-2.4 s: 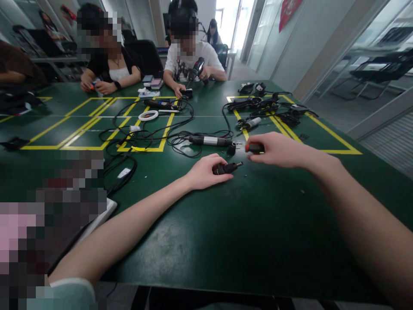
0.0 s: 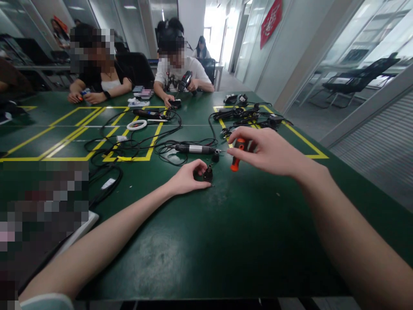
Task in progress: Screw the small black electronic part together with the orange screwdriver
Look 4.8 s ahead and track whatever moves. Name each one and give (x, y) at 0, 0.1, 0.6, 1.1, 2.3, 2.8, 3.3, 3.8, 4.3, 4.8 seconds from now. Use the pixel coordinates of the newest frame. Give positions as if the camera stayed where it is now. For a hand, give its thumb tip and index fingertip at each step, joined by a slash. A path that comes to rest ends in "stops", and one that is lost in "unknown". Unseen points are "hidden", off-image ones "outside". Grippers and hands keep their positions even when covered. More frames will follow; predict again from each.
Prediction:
small black electronic part: (206, 174) (205, 174) (204, 173) (203, 175) (204, 177) (204, 176) (204, 177) (204, 176) (213, 169) (213, 169)
orange and black screwdriver: (237, 155) (237, 158) (237, 160) (232, 155) (224, 148) (215, 146) (216, 150) (221, 152) (219, 153) (222, 156)
left hand: (209, 185)/(208, 172) (205, 185)/(210, 172) (209, 183)/(206, 173) (208, 186)/(207, 176) (211, 188)/(204, 181) (210, 188)/(204, 180) (210, 188)/(205, 181) (209, 188)/(206, 180) (201, 162)/(201, 135) (229, 145)/(243, 148)
right hand: (228, 151)/(229, 149) (228, 155)/(228, 153) (229, 168)/(226, 162) (226, 156)/(221, 151) (222, 144)/(224, 133) (209, 133)/(205, 139) (212, 138)/(199, 146) (229, 147)/(224, 160) (214, 139)/(228, 142) (217, 126)/(226, 128)

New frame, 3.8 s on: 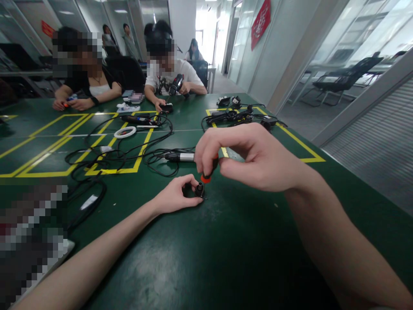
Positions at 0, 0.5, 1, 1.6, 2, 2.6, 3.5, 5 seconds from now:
small black electronic part: (196, 189) (198, 193) (198, 193) (209, 193) (208, 193) (208, 192) (208, 191) (204, 190)
orange and black screwdriver: (208, 171) (204, 172) (210, 174) (204, 166) (198, 160) (202, 162) (204, 161) (199, 166)
left hand: (202, 200)/(198, 191) (189, 177)/(188, 145) (217, 163)/(232, 167) (227, 166)/(223, 163) (230, 144)/(213, 165) (225, 151)/(211, 150) (215, 136)/(218, 156) (216, 149)/(207, 150)
right hand: (216, 164)/(211, 181) (199, 155)/(214, 161) (204, 137)/(214, 140) (210, 202)/(199, 184) (200, 199)/(195, 188) (201, 198)/(196, 187) (202, 197)/(197, 187) (216, 194)/(197, 185)

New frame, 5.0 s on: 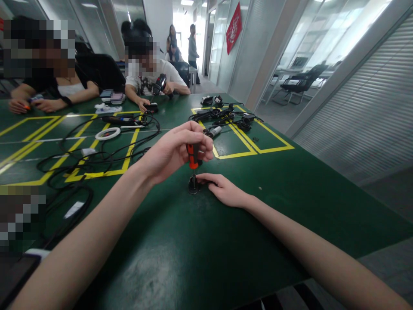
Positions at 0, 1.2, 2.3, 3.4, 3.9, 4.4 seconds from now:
left hand: (208, 138)/(199, 140) (214, 140)/(202, 142) (209, 134)/(204, 140) (212, 137)/(208, 139) (208, 132)/(207, 136) (208, 133)/(209, 140)

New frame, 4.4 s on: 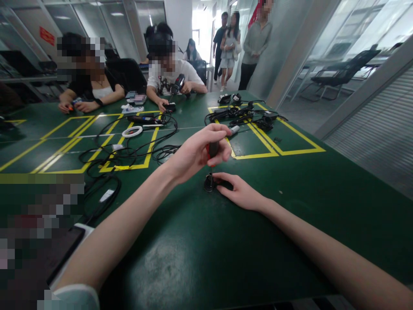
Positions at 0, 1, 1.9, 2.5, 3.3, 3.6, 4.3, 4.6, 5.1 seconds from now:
left hand: (229, 132)/(229, 139) (225, 124)/(231, 140) (226, 123)/(230, 138) (226, 123)/(227, 144) (235, 134)/(224, 141) (226, 122)/(233, 141) (229, 122)/(236, 142) (235, 133)/(225, 141) (231, 131)/(229, 145)

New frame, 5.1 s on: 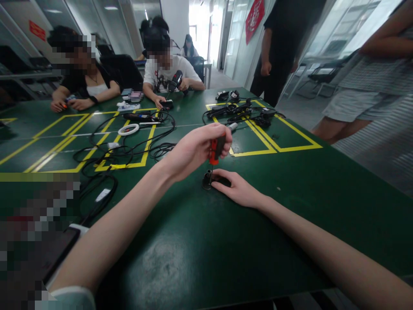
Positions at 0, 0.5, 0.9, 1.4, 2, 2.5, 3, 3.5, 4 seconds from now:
left hand: (230, 126)/(227, 141) (226, 118)/(232, 143) (237, 135)/(226, 139) (231, 130)/(220, 137) (228, 132)/(223, 138) (222, 128)/(228, 141) (221, 126)/(231, 141) (222, 125)/(231, 136) (227, 133)/(223, 137)

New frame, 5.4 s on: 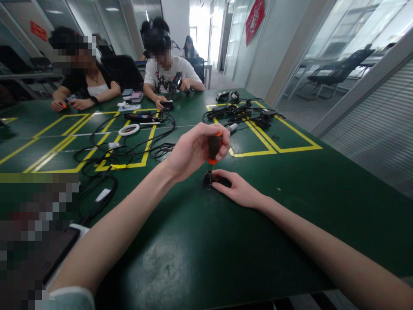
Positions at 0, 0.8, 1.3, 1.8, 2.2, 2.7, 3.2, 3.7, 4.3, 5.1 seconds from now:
left hand: (221, 126)/(224, 144) (227, 135)/(219, 140) (221, 131)/(224, 142) (220, 127)/(225, 145) (220, 126)/(229, 143) (226, 131)/(226, 138) (229, 132)/(227, 140) (233, 133)/(227, 142) (235, 135)/(224, 141) (229, 129)/(228, 139)

